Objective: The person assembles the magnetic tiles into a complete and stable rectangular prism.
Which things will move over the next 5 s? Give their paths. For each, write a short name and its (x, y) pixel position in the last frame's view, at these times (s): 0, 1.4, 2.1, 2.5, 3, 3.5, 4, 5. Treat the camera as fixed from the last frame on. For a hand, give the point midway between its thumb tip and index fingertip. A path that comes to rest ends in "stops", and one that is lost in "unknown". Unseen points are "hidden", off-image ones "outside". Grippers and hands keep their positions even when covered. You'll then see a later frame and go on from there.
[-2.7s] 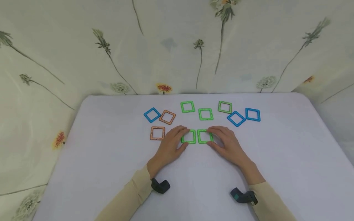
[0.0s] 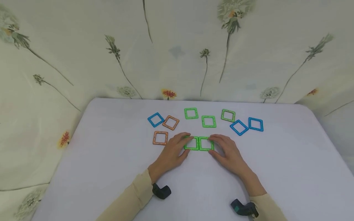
orange square magnetic tile: (160, 138) (161, 138) (160, 138) (161, 138) (161, 137) (161, 135) stops
left hand: (198, 142) (172, 138) (172, 138) (172, 138) (172, 138) (171, 135) (173, 131) (172, 136)

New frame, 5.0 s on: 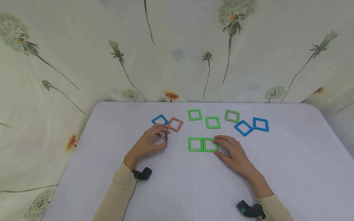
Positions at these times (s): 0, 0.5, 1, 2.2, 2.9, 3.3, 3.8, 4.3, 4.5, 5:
orange square magnetic tile: (166, 135) (171, 137) (175, 138) (182, 141) (183, 141) (184, 140) (185, 140) stops
left hand: (175, 137) (180, 136) (184, 137) (191, 139) (192, 139) (192, 139) stops

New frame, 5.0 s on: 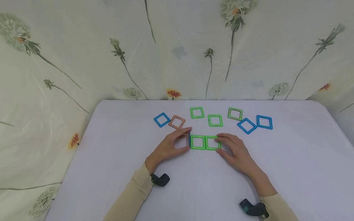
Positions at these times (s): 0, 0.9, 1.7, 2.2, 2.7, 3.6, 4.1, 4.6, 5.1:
right hand: (221, 144) (221, 144) (221, 144) (221, 144) (222, 142) (218, 133) (215, 131) (210, 129) (206, 126)

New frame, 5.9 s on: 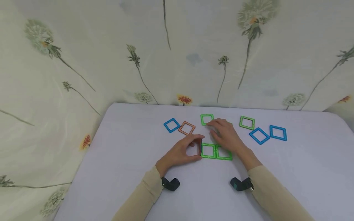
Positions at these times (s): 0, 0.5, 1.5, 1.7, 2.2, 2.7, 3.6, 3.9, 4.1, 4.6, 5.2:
green square magnetic tile: (207, 120) (207, 121) (208, 126) (208, 127) (208, 128) (209, 129) (211, 132) (210, 134) (210, 135) (210, 138) (209, 140)
right hand: (214, 127) (213, 126) (212, 130) (212, 129) (212, 128) (213, 128) (214, 131) (214, 133) (214, 134) (213, 135) (212, 137)

